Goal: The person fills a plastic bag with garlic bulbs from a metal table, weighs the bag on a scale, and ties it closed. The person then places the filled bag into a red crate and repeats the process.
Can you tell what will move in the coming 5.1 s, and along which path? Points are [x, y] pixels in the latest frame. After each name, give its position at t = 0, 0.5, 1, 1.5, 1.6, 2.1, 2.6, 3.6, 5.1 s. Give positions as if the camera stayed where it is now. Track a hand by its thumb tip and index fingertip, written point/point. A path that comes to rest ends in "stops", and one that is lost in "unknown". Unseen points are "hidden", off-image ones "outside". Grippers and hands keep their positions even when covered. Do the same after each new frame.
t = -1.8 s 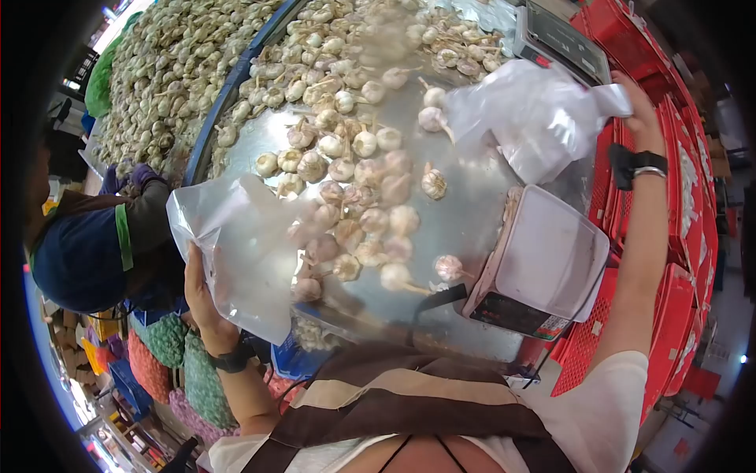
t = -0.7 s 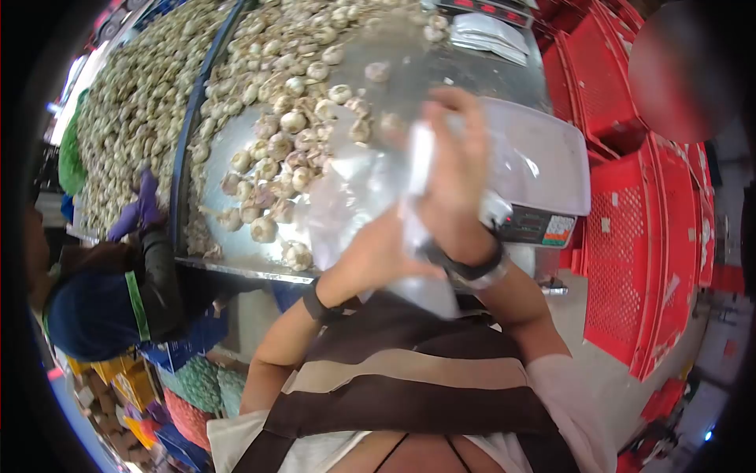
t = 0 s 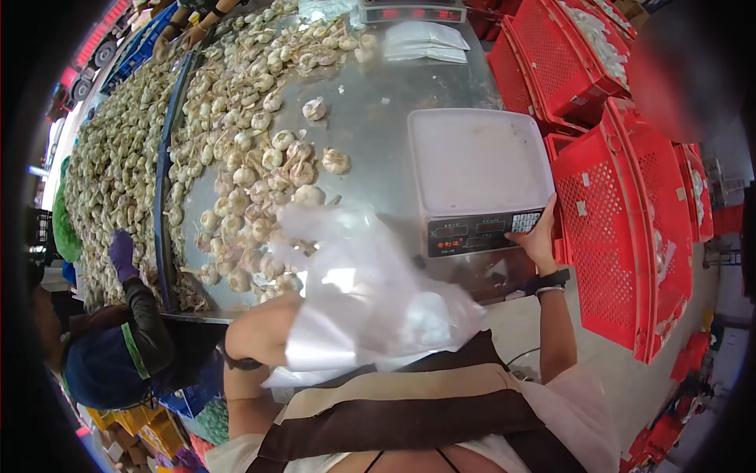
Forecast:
bundle of white plastic bags: [378, 302] [508, 286] [460, 247] [428, 263] [431, 260] [471, 255] stops
clear plastic bag: hidden hidden hidden hidden hidden [405, 251] [304, 271] [313, 278] [299, 232]
digital scale with white tray: [478, 180] [454, 144] [452, 136] stops
left hand: [319, 362]/[337, 335] [516, 262]/[517, 244] [414, 256]/[399, 258] [416, 224]/[403, 231] [412, 215]/[408, 206] [392, 230]/[398, 210] [233, 262]/[256, 240] [249, 275]/[235, 262] [243, 239]/[250, 232]
right hand: [508, 236]/[557, 197] [495, 193]/[532, 149] [509, 247]/[514, 210] [472, 246]/[470, 233] [472, 243]/[469, 240] [519, 217]/[519, 207] [330, 240]/[323, 221] [387, 194]/[400, 215] [304, 158]/[307, 165]

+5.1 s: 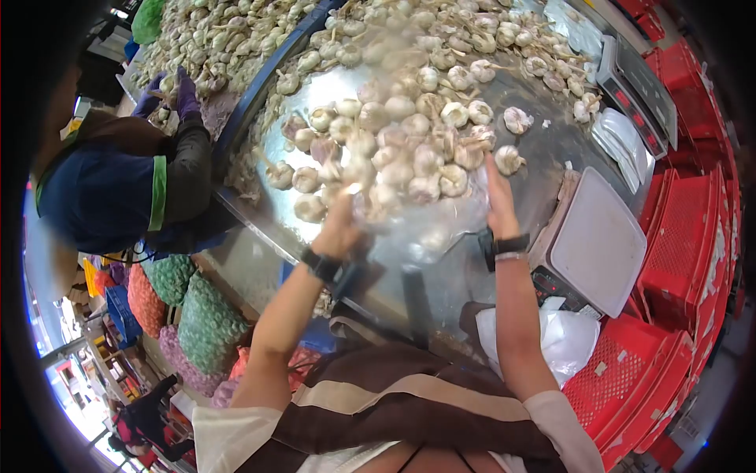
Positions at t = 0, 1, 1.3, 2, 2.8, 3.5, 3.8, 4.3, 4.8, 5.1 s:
clear plastic bag: [423, 225] [598, 227] [617, 265] [623, 263] [639, 285] [644, 321] [646, 322] [621, 288] [625, 310] [616, 303]
left hand: [363, 184]/[373, 180] [591, 160]/[594, 138] [616, 236]/[619, 213] [619, 232]/[619, 220] [631, 236]/[626, 226] [670, 306]/[660, 299] [661, 295]/[665, 291] [590, 274]/[594, 265] [643, 290]/[646, 290] [635, 285]/[644, 290]
right hand: [483, 162]/[473, 164] [667, 256]/[675, 231] [642, 297]/[655, 282] [643, 282]/[656, 276] [636, 291]/[658, 280] [671, 295]/[674, 285] [678, 314]/[678, 301] [662, 278]/[658, 274] [638, 299]/[640, 288] [636, 273]/[638, 264]

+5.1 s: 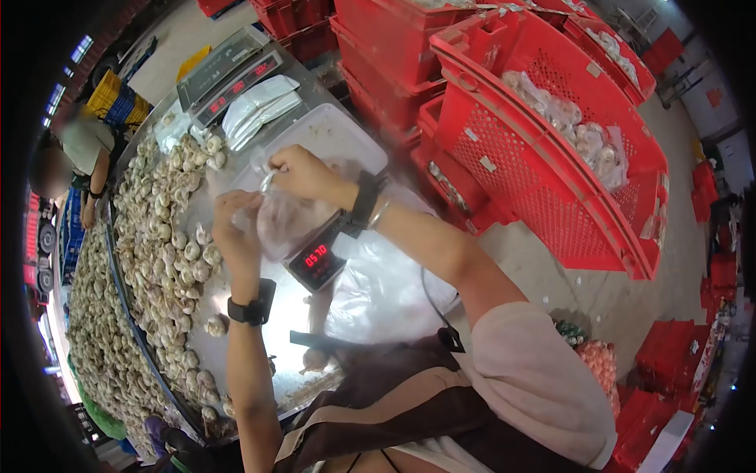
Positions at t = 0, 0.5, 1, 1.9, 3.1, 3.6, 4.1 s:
bundle of white plastic bags: [384, 290] [384, 290] [384, 290] [384, 290] [390, 253] [378, 280] [385, 259]
clear plastic bag: [295, 213] [289, 221] [458, 164] [601, 152] hidden hidden hidden
clear plastic bag: hidden hidden hidden [417, 267] [382, 286] [245, 361] [246, 378]
left hand: [254, 208]/[253, 200] [267, 184]/[266, 189] [343, 226]/[344, 224] [408, 297]/[405, 284] [367, 289]/[370, 277] [210, 363]/[214, 358] [226, 395]/[218, 390]
right hand: [278, 177]/[271, 173] [282, 216]/[275, 195] [463, 157]/[463, 144] [623, 143]/[610, 143] [407, 294]/[388, 267] [364, 309]/[350, 277] [233, 339]/[238, 345]

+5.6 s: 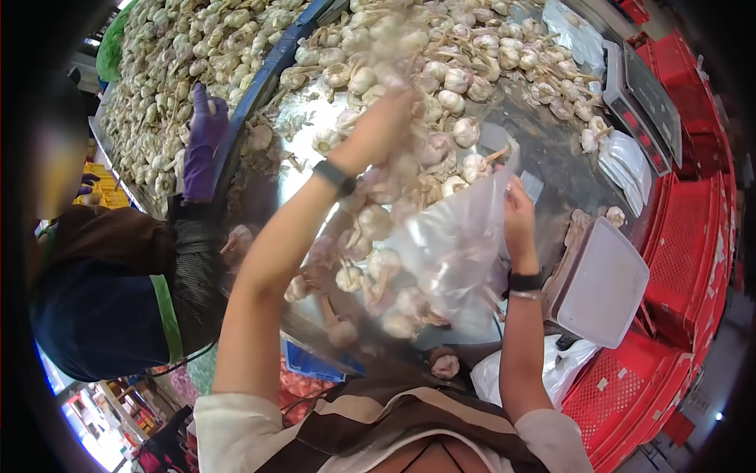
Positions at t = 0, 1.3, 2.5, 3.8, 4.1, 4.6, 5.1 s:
clear plastic bag: [455, 242] [438, 416] [443, 340] [485, 353] [608, 412] [632, 344] [633, 351]
left hand: [410, 122]/[416, 103] [417, 388]/[409, 383] [385, 316]/[399, 310] [395, 321]/[409, 291] [584, 334]/[583, 304] [608, 294]/[614, 260] [599, 315]/[609, 281]
right hand: [496, 194]/[494, 182] [467, 376]/[450, 370] [510, 274]/[498, 269] [578, 315]/[557, 301] [667, 368]/[656, 349] [641, 335]/[638, 331] [645, 328]/[665, 325]

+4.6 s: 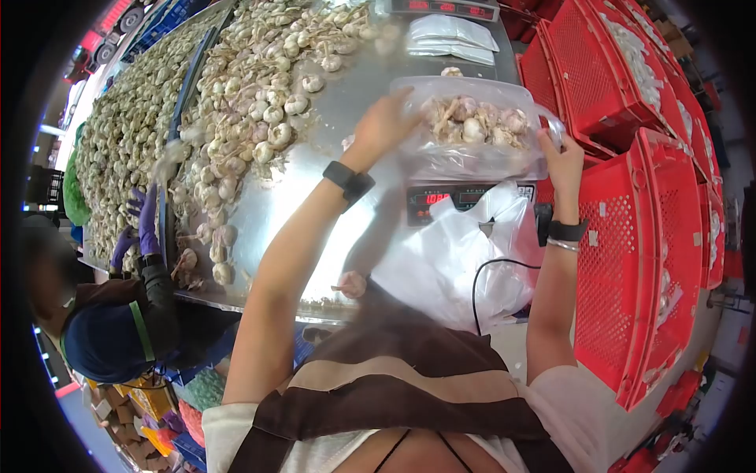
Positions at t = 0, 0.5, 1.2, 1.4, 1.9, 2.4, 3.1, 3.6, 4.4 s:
clear plastic bag: [475, 128] [476, 129] [493, 128] [492, 131] [476, 130] [503, 120] [482, 133] [451, 143] [450, 140]
long-stemmed garlic bulb: hidden hidden [458, 130] [424, 88] hidden hidden hidden hidden [356, 148]
left hand: [421, 116]/[407, 91] [420, 137]/[398, 105] [464, 140]/[470, 133] [390, 103]/[393, 95] [390, 136]/[371, 119] outside [501, 80]/[520, 74] [441, 122]/[451, 120] [459, 117]/[470, 101]
right hand: [540, 133]/[541, 136] [533, 122]/[563, 103] [545, 146]/[554, 129] [552, 143]/[586, 126] [535, 125]/[547, 117] [585, 54]/[579, 43] [521, 65]/[503, 68] [541, 75]/[528, 77] [483, 103]/[479, 108]

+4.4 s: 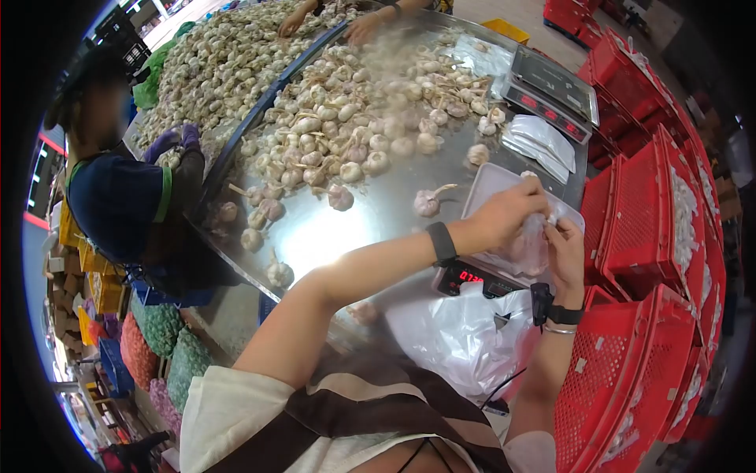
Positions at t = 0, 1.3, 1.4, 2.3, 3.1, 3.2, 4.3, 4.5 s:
bundle of white plastic bags: [467, 337] [467, 337] [467, 337] [467, 337] [467, 337] [467, 337] [467, 337] [488, 343]
clear plastic bag: [522, 242] [495, 201] [517, 232] [539, 367] [619, 464] [614, 462] hidden hidden
left hand: [530, 224]/[544, 216] [349, 65]/[344, 62] [349, 61]/[343, 62] [420, 347]/[427, 334] [461, 374]/[462, 364] [461, 373]/[461, 364] [455, 357]/[459, 352] [473, 351]/[478, 342]
right hand: [551, 220]/[546, 223] [565, 259]/[562, 255] [569, 281]/[566, 272] [560, 367]/[560, 338] [621, 472]/[620, 470] [616, 471]/[613, 469] [618, 417]/[627, 407] [537, 398]/[545, 384]

